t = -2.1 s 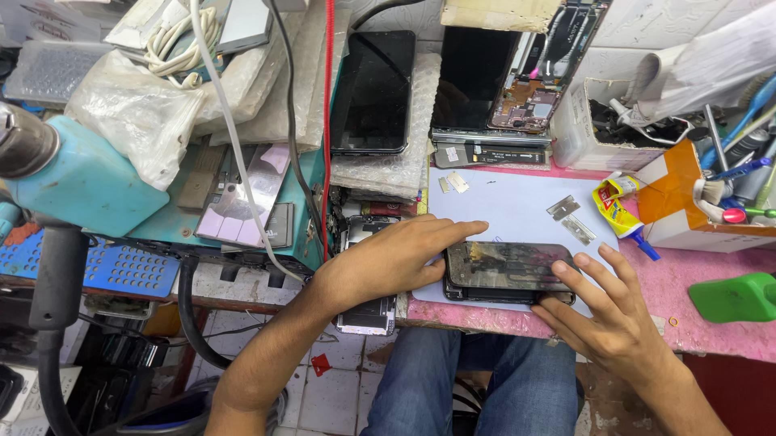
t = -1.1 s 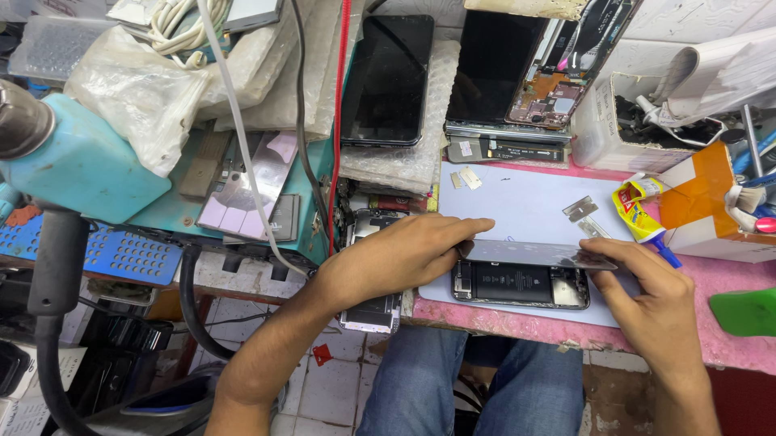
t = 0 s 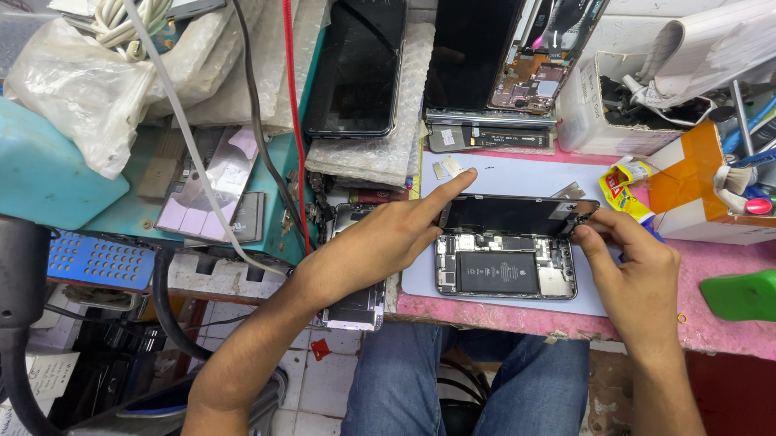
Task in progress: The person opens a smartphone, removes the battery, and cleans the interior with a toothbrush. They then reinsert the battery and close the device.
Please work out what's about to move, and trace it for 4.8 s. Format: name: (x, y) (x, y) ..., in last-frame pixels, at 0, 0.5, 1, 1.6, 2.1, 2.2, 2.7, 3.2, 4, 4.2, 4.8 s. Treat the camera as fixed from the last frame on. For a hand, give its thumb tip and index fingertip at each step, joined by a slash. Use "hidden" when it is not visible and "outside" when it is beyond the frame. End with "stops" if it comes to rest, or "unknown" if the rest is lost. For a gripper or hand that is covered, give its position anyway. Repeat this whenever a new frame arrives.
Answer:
metal razor blade: hidden hidden hidden hidden (600, 225) (603, 224) (627, 228) (461, 241) (450, 241) (451, 242) (445, 251)
right hand: (581, 231)/(587, 214) (579, 233)/(598, 207) (582, 235)/(602, 201) (680, 231)/(690, 214) (587, 230)/(599, 213) (588, 232)/(602, 218) (625, 245)/(647, 236) (469, 255)/(468, 231) (455, 252)/(452, 233) (451, 254)/(449, 234) (453, 255)/(446, 241)

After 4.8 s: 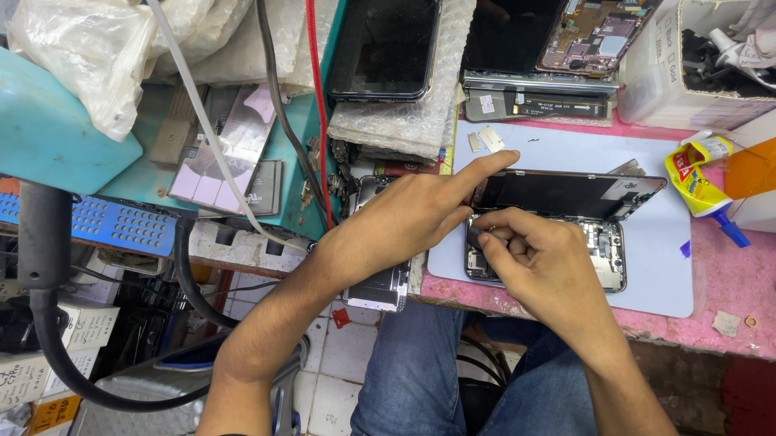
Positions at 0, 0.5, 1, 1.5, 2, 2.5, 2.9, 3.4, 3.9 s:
black smartphone: (552, 226) (551, 226) (552, 226) (564, 232) (540, 230) (515, 213) (550, 224) (567, 229) (572, 230)
left hand: (468, 210)/(504, 150) (469, 208)/(505, 148) (470, 209)/(505, 146) (471, 218)/(509, 149) (454, 216)/(497, 146) (439, 204)/(473, 144) (462, 217)/(497, 152) (471, 214)/(511, 143) (475, 214)/(517, 142)
right hand: (486, 240)/(478, 224) (487, 242)/(479, 226) (487, 239)/(479, 224) (480, 247)/(488, 243) (480, 246)/(484, 239) (495, 253)/(492, 243) (487, 241)/(490, 234) (481, 240)/(483, 242) (486, 234)/(488, 235)

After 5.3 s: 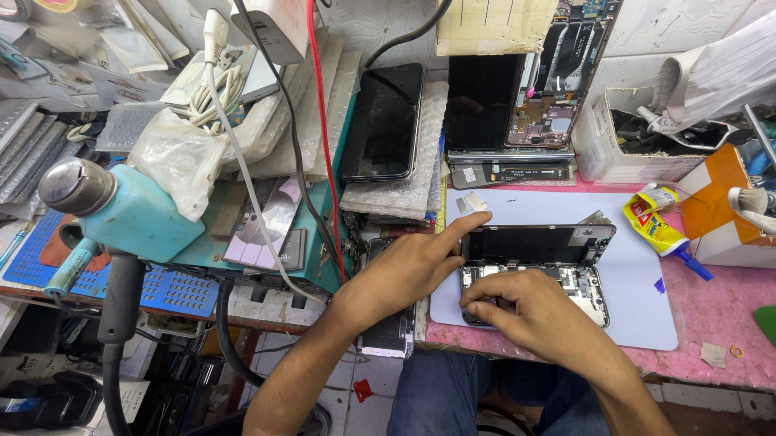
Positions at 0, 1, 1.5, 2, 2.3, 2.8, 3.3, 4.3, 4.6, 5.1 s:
left hand: (460, 264)/(481, 207) (470, 278)/(484, 210) stops
right hand: (471, 308)/(465, 302) (506, 319)/(491, 302) (518, 326)/(499, 309) (528, 323)/(511, 306) (534, 320)/(514, 304) (543, 321)/(523, 305) (553, 326)/(530, 308) (584, 325)/(568, 312) (591, 330)/(570, 317) (615, 327)/(600, 318)

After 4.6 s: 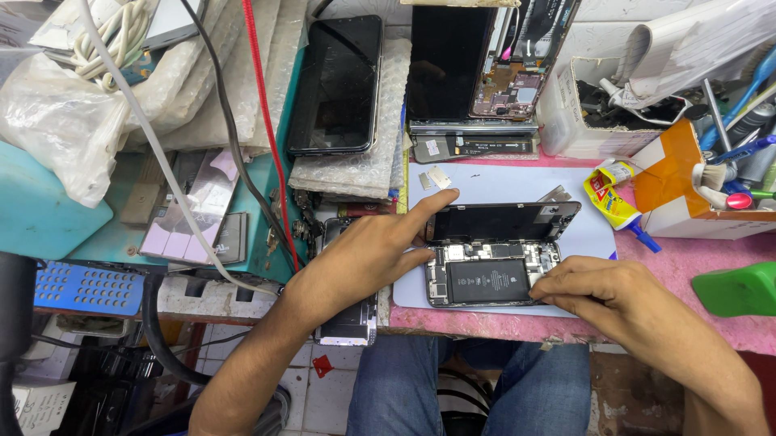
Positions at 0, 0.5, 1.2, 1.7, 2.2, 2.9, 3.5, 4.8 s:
metal razor blade: hidden hidden (588, 266) (586, 253) (583, 253) (572, 258) (565, 251) (495, 243)
left hand: (434, 258)/(450, 187) (433, 257)/(448, 187) (432, 249)/(450, 184) (431, 241)/(443, 201) (428, 240)/(438, 205) (433, 242)/(438, 206) (431, 239)/(429, 212) (431, 236)/(435, 204)
right hand: (555, 307)/(534, 295) (576, 303)/(562, 294) (598, 269)/(604, 251) (594, 251)/(593, 238) (591, 248)/(591, 248) (582, 257)/(584, 255) (564, 254)/(572, 241) (514, 248)/(509, 241)

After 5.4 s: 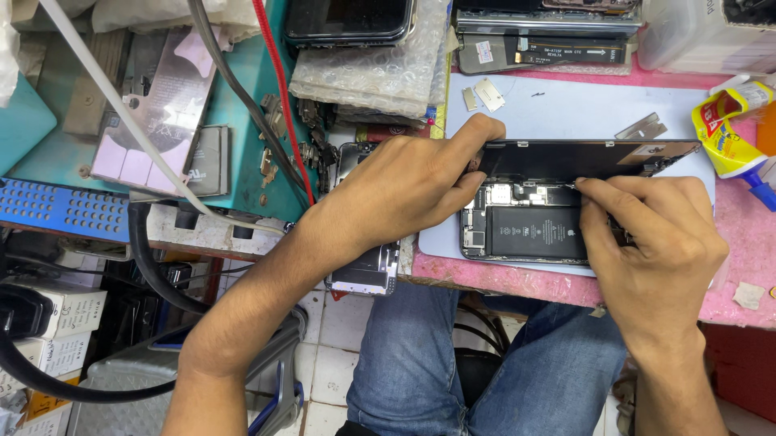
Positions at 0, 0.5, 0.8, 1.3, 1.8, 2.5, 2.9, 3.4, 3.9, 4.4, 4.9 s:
metal razor blade: (566, 185) (568, 186) (568, 186) (572, 184) (574, 187) (575, 187) (631, 189) (677, 206) (657, 207) (661, 215) (661, 225)
right hand: (592, 201)/(586, 186) (592, 199)/(589, 185) (591, 197)/(586, 185) (596, 198)/(591, 186) (595, 200)/(594, 179) (597, 201)/(594, 177) (639, 207)/(651, 201) (672, 212)/(689, 191) (656, 211)/(664, 208) (659, 222)/(666, 215) (661, 241)/(668, 227)

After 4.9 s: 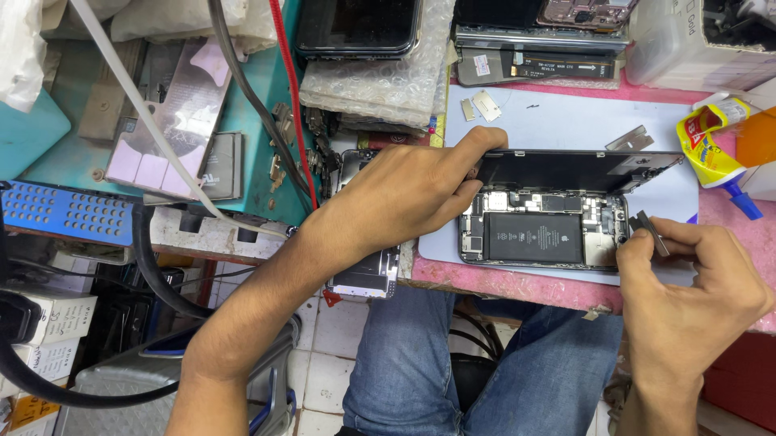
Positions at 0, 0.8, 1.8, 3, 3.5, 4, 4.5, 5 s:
metal razor blade: (647, 231) (686, 229) (655, 219) (638, 229) (643, 250) (642, 263) (614, 272) (603, 270)
right hand: (648, 246)/(654, 233) (682, 247)/(697, 231) (659, 228)/(666, 216) (655, 256)/(657, 240) (650, 268)/(653, 253) (654, 286)/(659, 269) (634, 281)/(640, 271) (613, 276)/(624, 270)

